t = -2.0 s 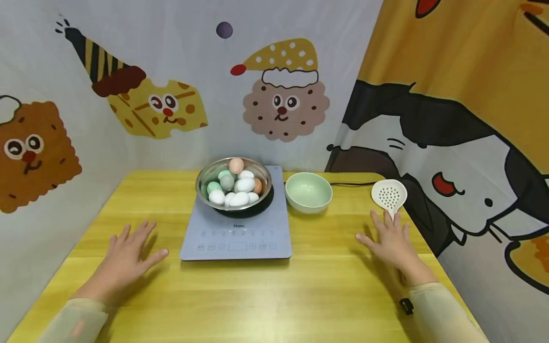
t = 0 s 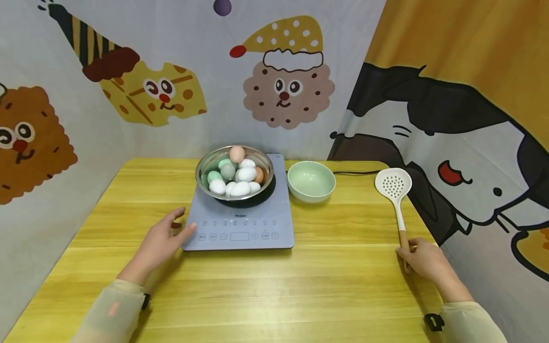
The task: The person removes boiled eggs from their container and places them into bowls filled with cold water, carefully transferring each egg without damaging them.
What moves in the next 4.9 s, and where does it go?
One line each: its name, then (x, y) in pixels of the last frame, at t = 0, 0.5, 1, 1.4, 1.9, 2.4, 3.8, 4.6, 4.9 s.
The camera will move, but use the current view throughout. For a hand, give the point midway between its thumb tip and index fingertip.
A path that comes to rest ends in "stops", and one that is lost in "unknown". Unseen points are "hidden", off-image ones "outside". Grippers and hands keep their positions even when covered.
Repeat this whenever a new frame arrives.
white slotted spoon with wooden handle: (400, 217) (403, 218) (411, 214) (417, 211) (376, 172) (294, 162) (277, 165) (287, 168) (297, 167)
white egg: (245, 174) (245, 174) (245, 174) (245, 174) (245, 174) (245, 174) (226, 171) (236, 168) (250, 164)

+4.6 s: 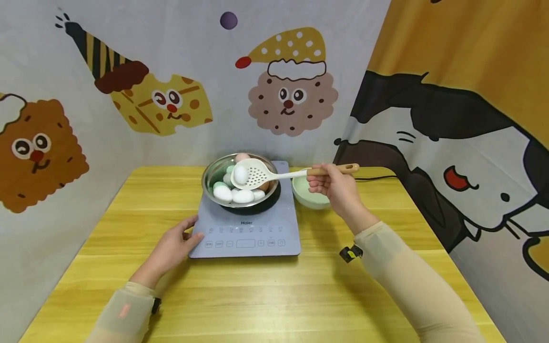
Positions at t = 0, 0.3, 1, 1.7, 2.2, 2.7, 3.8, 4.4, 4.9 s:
white slotted spoon with wooden handle: (292, 174) (303, 174) (353, 179) (365, 191) (357, 189) (357, 184) (315, 169) (296, 175) (293, 177)
white egg: (241, 174) (255, 171) (295, 170) (310, 183) (305, 186) stops
right hand: (318, 165) (332, 165) (381, 173) (388, 185) (376, 183) (375, 184) (346, 174) (323, 176) (320, 165)

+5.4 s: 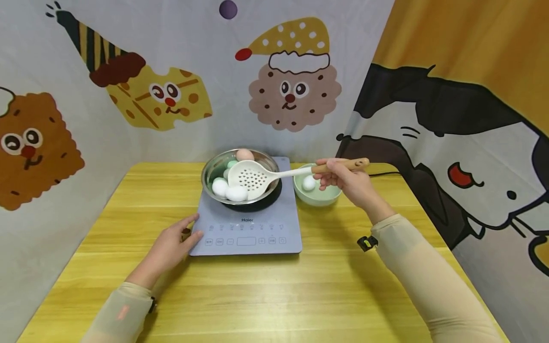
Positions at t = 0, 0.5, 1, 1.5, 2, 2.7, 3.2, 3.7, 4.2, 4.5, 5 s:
white slotted spoon with wooden handle: (294, 172) (291, 172) (290, 176) (311, 170) (368, 179) (367, 188) (364, 187) (358, 187) (356, 182) (353, 184) (329, 168)
white egg: (236, 193) (238, 193) (240, 187) (258, 165) (312, 166) (309, 180) (306, 182) (304, 186) stops
right hand: (322, 163) (321, 165) (321, 163) (344, 161) (400, 172) (393, 183) (386, 182) (378, 187) (373, 200) (370, 206) (360, 170)

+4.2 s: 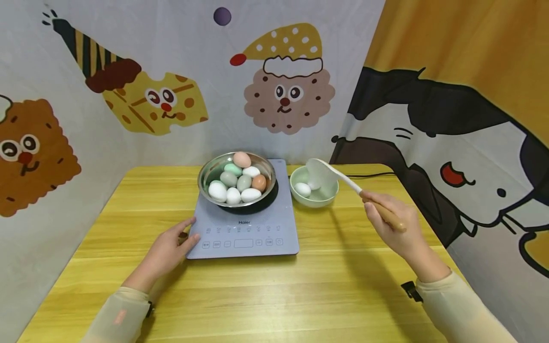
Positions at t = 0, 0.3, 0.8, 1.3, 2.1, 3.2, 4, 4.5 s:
white slotted spoon with wooden handle: (350, 183) (347, 185) (323, 169) (264, 177) (268, 181) (277, 186) (335, 180) (365, 190)
white egg: (217, 191) (217, 191) (217, 191) (217, 191) (222, 194) (228, 189) (284, 170) (313, 182)
right hand: (366, 200) (363, 206) (353, 171) (284, 188) (293, 193) (306, 178) (364, 176) (393, 184)

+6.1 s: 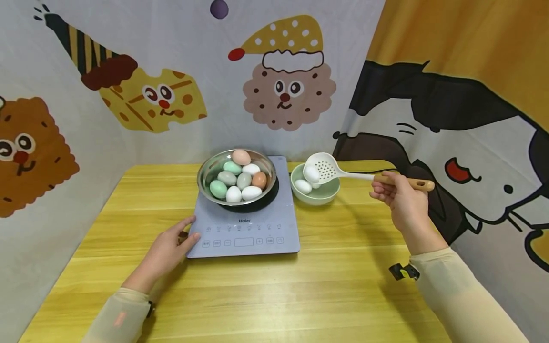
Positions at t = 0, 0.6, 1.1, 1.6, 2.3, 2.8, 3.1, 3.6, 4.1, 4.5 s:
white slotted spoon with wooden handle: (362, 176) (351, 171) (350, 173) (341, 177) (276, 158) (270, 158) (265, 162) (263, 163) (258, 168) (272, 180)
white egg: (311, 173) (300, 176) (304, 181) stops
pale pink egg: (241, 157) (241, 157) (241, 157) (241, 157) (241, 157) (232, 167) (218, 173) (210, 175) (214, 185) (221, 189)
right hand: (385, 171) (371, 169) (368, 179) (354, 199) (286, 174) (285, 166) (284, 166) (279, 155) (275, 162) (295, 172)

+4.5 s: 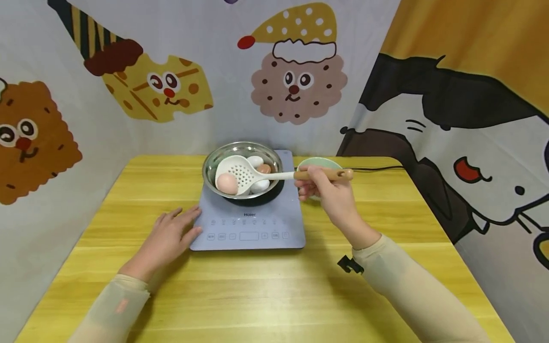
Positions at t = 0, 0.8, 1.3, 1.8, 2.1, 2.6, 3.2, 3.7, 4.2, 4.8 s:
white slotted spoon with wooden handle: (280, 175) (331, 167) (379, 183) (366, 183) (361, 182) (312, 169) (299, 164) (297, 148) stops
pale pink egg: (227, 183) (270, 156) (322, 175) (314, 181) (315, 187) stops
white egg: (260, 186) (260, 186) (260, 186) (260, 186) (260, 186) (260, 186) (260, 186) (260, 186) (256, 188) (245, 189)
right hand: (304, 168) (363, 160) (404, 177) (385, 189) (373, 205) (342, 188) (318, 176) (319, 147) (315, 137) (326, 136)

